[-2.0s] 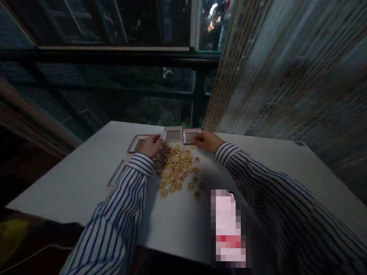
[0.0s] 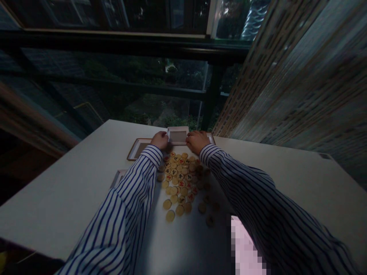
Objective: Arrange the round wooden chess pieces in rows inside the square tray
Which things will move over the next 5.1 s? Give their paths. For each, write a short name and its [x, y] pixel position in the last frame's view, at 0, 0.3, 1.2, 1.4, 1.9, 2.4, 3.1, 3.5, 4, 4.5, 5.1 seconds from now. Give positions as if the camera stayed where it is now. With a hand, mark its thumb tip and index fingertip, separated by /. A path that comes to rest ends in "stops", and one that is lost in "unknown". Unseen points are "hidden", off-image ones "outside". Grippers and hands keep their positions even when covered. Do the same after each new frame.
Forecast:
square tray with pale rim and brown base: [178, 136] [177, 134] [178, 131] [180, 131] [190, 139] [198, 141] [216, 149] [228, 157] [239, 163] [247, 169] [253, 176]
right hand: [187, 142]/[187, 143] [188, 141]/[188, 141] [194, 142]/[191, 134] [198, 137]/[198, 128] [207, 136]/[209, 124] [216, 142]/[216, 124] [237, 150]/[236, 132] [249, 158]/[248, 140] [261, 164]/[259, 147] [270, 178]/[264, 161] [276, 194]/[267, 175]

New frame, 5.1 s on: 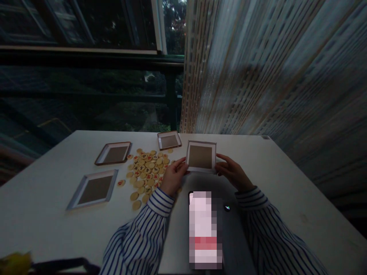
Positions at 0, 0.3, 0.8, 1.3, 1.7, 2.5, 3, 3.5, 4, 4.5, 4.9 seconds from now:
square tray with pale rim and brown base: [201, 157] [200, 161] [199, 164] [199, 166] stops
left hand: [189, 165]/[188, 158] [188, 170]/[188, 162] [187, 173]/[186, 164] [188, 177]/[187, 168] [186, 180]/[187, 170] [185, 180]/[188, 171] [186, 180]/[188, 171] [186, 179]/[188, 171] [187, 179]/[188, 169] [183, 172]/[180, 164] [175, 176]/[173, 168]
right hand: [217, 167]/[214, 155] [216, 172]/[213, 158] [213, 181]/[211, 160] [213, 181]/[210, 163] [212, 182]/[207, 166] [212, 182]/[209, 168] [212, 181]/[208, 168] [212, 181]/[208, 168] [213, 179]/[210, 167] [216, 172]/[213, 167] [216, 172]/[213, 168]

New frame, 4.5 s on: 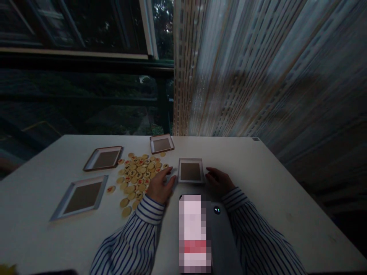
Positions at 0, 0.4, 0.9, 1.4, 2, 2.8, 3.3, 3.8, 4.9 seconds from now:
round wooden chess piece with black character: hidden [165, 204] [165, 204] [165, 204] [165, 204] [165, 204] [165, 204] [165, 204] [167, 191]
round wooden chess piece with blank face: hidden [170, 193] [170, 193] [170, 193] [170, 193] [170, 193] [170, 193] [170, 193] [179, 188]
left hand: [174, 176]/[172, 168] [166, 180]/[164, 172] [156, 188]/[156, 181] [153, 200]/[153, 192] [160, 211]/[159, 200] [165, 208]/[162, 198] [165, 208]/[164, 200] [165, 208]/[163, 200] [167, 194]/[166, 187]
right hand: [207, 175]/[205, 169] [208, 175]/[205, 170] [210, 174]/[208, 169] [200, 182]/[196, 177] [175, 199]/[171, 194] [175, 201]/[170, 197] [175, 200]/[170, 198] [175, 200]/[170, 197] [180, 189]/[175, 188]

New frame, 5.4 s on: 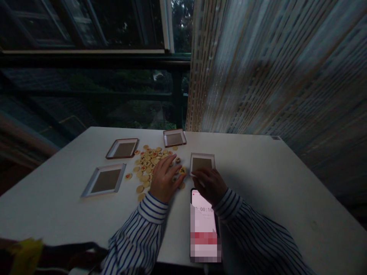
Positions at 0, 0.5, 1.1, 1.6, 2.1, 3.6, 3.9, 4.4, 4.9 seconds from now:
round wooden chess piece with black character: [182, 170] [190, 163] [201, 165] hidden hidden hidden hidden hidden hidden
round wooden chess piece with blank face: [194, 176] [204, 170] [208, 167] hidden hidden hidden hidden hidden hidden
left hand: [183, 174]/[182, 167] [191, 166]/[189, 159] [202, 169]/[201, 162] [206, 173]/[205, 166] [202, 170]/[205, 168] [203, 168]/[204, 167] [203, 167]/[204, 166] [206, 161]/[205, 161] [205, 162]/[204, 162]
right hand: [196, 178]/[192, 174] [205, 169]/[202, 168] [209, 167]/[207, 165] [207, 169]/[206, 168] [208, 170]/[205, 168] [209, 170]/[207, 166] [207, 172]/[205, 166] [209, 167]/[207, 162] [207, 167]/[205, 163]

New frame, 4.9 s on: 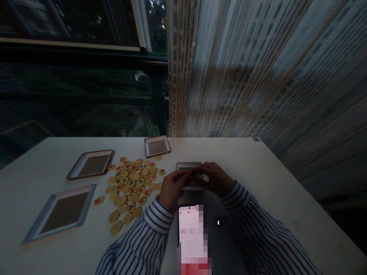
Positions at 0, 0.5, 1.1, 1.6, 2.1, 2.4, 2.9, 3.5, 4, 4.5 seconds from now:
left hand: [191, 174]/[191, 174] [189, 175]/[190, 174] [178, 175]/[180, 172] [175, 179]/[179, 174] stops
right hand: [194, 180]/[191, 175] [192, 180]/[190, 176] [196, 180]/[193, 178] [200, 182]/[197, 179] [201, 184]/[200, 183] [201, 185]/[200, 185] stops

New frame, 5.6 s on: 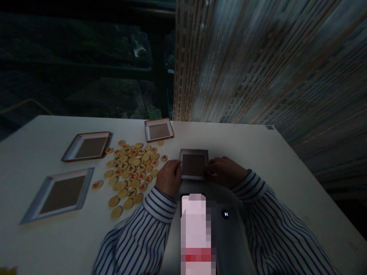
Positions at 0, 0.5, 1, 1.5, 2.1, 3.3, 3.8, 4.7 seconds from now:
right hand: [208, 177]/[206, 177] [206, 176]/[206, 175] [206, 176]/[206, 176] [207, 177]/[206, 177] [210, 172]/[209, 174] [211, 174]/[208, 177] [211, 173]/[209, 176] [210, 166]/[207, 165]

